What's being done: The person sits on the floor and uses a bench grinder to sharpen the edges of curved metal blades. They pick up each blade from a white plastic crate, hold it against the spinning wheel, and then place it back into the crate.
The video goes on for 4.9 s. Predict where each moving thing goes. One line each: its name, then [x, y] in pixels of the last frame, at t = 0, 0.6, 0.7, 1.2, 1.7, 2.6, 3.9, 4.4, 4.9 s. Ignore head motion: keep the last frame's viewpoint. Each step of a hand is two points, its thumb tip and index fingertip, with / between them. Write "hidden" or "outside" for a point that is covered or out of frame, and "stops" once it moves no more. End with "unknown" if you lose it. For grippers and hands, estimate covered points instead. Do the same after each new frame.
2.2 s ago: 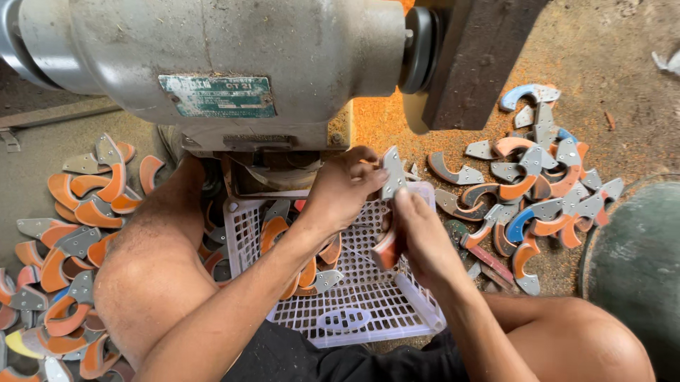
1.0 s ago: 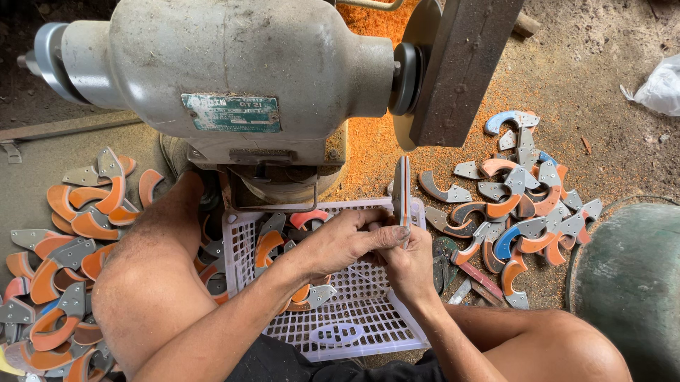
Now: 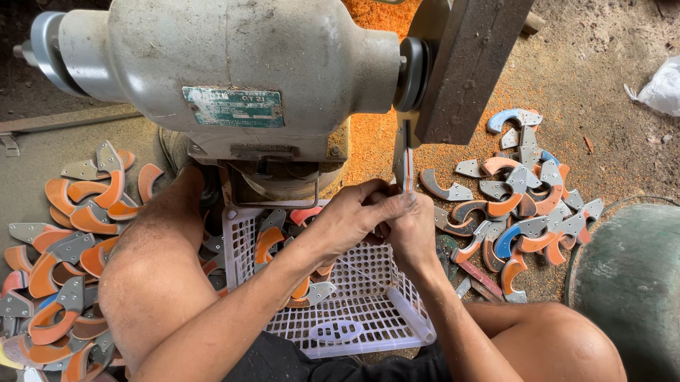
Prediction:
curved blade piece with reddish handle and gray metal plate: [406, 170] [407, 158] [407, 158] [407, 156] [364, 233] [47, 298] stops
curved blade piece with orange handle and gray metal plate: hidden hidden hidden hidden hidden [315, 253] [411, 209] [413, 201] [413, 198]
left hand: [405, 200]/[400, 212] [407, 176]/[405, 196] [408, 176]/[405, 196] [408, 171]/[403, 194] [360, 197]/[369, 201] outside [401, 224]/[409, 237] [402, 222]/[414, 240] [401, 218]/[412, 238]
right hand: [384, 199]/[379, 217] [387, 188]/[387, 203] [387, 184]/[386, 201] [386, 181]/[385, 199] [347, 251]/[349, 252] [316, 257]/[329, 254] [390, 231]/[390, 255] [391, 226]/[391, 249] [391, 225]/[393, 250]

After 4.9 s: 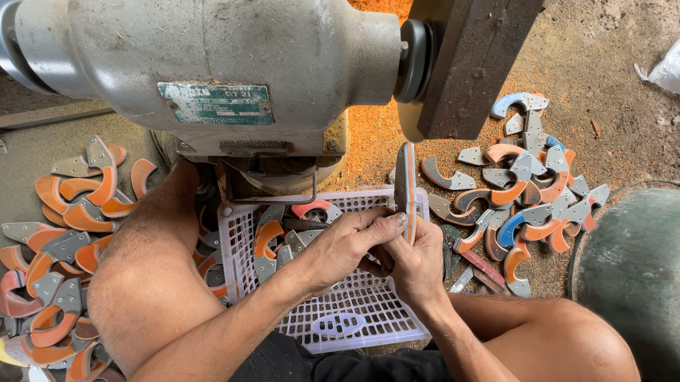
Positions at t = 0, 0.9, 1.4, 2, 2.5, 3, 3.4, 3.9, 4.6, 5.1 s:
curved blade piece with orange handle and gray metal plate: [407, 195] [406, 191] [406, 187] [406, 181] [408, 176] [408, 170] [410, 168] [410, 168] [397, 182] [402, 217]
left hand: [394, 217]/[407, 236] [396, 212]/[404, 237] [394, 208]/[404, 232] [394, 197]/[403, 225] [396, 192]/[404, 222] [396, 184]/[403, 218] [397, 179]/[404, 213] [397, 175]/[405, 204] [386, 181]/[394, 202] [392, 221]/[395, 197]
right hand: [385, 223]/[387, 249] [384, 218]/[384, 240] [385, 212]/[386, 238] [386, 204]/[386, 232] [386, 199]/[389, 224] [388, 192]/[390, 217] [389, 186]/[388, 211] [389, 179]/[389, 203] [376, 204]/[377, 221] [413, 199]/[387, 212]

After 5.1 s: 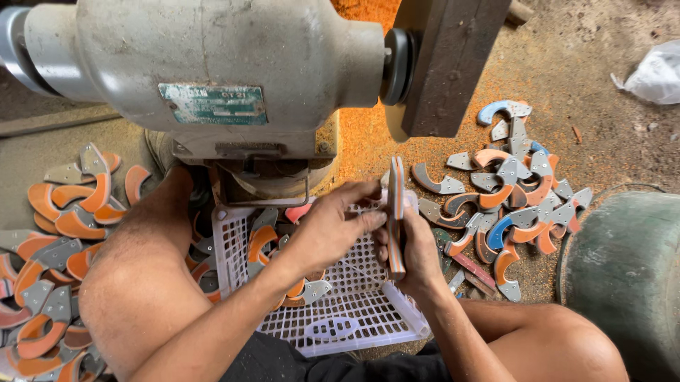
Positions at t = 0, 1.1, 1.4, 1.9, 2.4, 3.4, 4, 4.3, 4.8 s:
curved blade piece with orange handle and gray metal plate: [395, 216] [397, 206] [398, 203] [398, 197] [396, 192] [397, 186] [398, 184] stops
left hand: [385, 219]/[388, 197] [389, 209]/[398, 202] [388, 206]/[398, 203] [388, 203]/[394, 199] [387, 198]/[393, 200] [387, 192]/[393, 193] [389, 192]/[393, 190] [388, 189]/[393, 187] [389, 187]/[393, 186]
right hand: [406, 199]/[382, 212] [406, 191]/[384, 216] [405, 188]/[387, 207] [404, 185]/[388, 206] [398, 182]/[386, 203] [398, 181]/[392, 212] [398, 176]/[390, 202] stops

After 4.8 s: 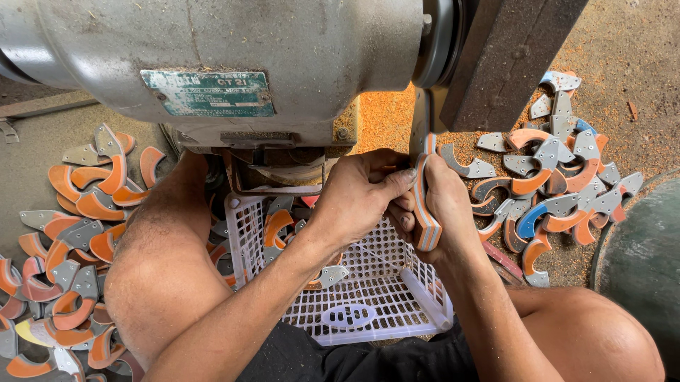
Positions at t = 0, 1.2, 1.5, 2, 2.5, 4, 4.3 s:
curved blade piece with orange handle and gray metal plate: [423, 167] [424, 160] [425, 158] [422, 153] [425, 150] [408, 167] [409, 191]
left hand: [412, 174]/[416, 172] [411, 161]/[419, 166] [413, 158]/[420, 163] [410, 154]/[418, 160] [413, 149]/[419, 154] [399, 154]/[399, 172] [397, 169]/[402, 159]
right hand: [425, 156]/[413, 187] [431, 141]/[414, 174] [428, 142]/[415, 174] [424, 137]/[413, 168] [429, 135]/[417, 164] [411, 144]/[393, 161] [396, 209]/[392, 208]

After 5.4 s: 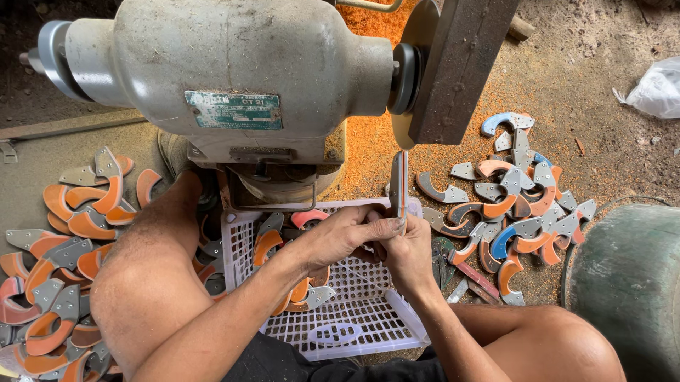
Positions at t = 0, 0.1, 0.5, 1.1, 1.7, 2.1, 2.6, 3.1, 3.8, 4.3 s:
curved blade piece with orange handle and gray metal plate: [399, 198] [400, 195] [404, 167] [404, 163] [398, 174] [264, 178] [48, 297] [53, 323] stops
curved blade piece with orange handle and gray metal plate: hidden hidden hidden hidden hidden [302, 269] [300, 259] [355, 252] [400, 213] [401, 198]
left hand: [394, 223]/[398, 226] [397, 218]/[393, 228] [395, 183]/[393, 211] [393, 169]/[388, 202] [391, 182]/[386, 197] [246, 207]/[233, 176] [56, 284]/[8, 280] [324, 212]/[315, 202] [394, 202]/[395, 199] [392, 218]/[403, 234]
right hand: [377, 215]/[380, 241] [377, 213]/[379, 240] [381, 189]/[384, 211] [382, 179]/[379, 198] [375, 193]/[374, 211] [314, 268]/[316, 252] [296, 279]/[302, 271] [343, 267]/[356, 273] [377, 236]/[380, 260] [381, 224]/[385, 249]

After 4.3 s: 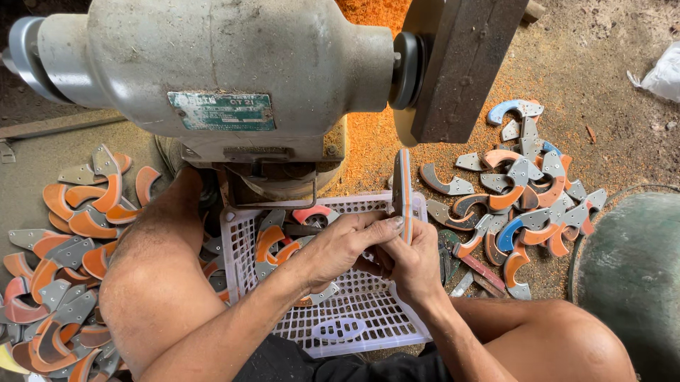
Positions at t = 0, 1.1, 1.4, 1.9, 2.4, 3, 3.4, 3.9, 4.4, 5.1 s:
curved blade piece with orange handle and gray metal plate: [403, 199] [402, 193] [402, 191] [402, 186] [403, 183] [403, 176] [404, 173] [404, 171] [405, 168] [384, 212]
left hand: [393, 221]/[404, 236] [391, 216]/[399, 238] [392, 211]/[399, 235] [393, 207]/[399, 233] [393, 202]/[401, 230] [393, 193]/[402, 221] [393, 188]/[400, 219] [391, 181]/[399, 209] [393, 175]/[402, 207] [371, 184]/[368, 178]
right hand: [382, 226]/[386, 251] [381, 221]/[386, 246] [380, 216]/[384, 243] [381, 212]/[383, 238] [381, 207]/[388, 235] [382, 198]/[385, 225] [383, 195]/[387, 219] [383, 189]/[385, 212] [384, 184]/[385, 206] [377, 216]/[371, 217]

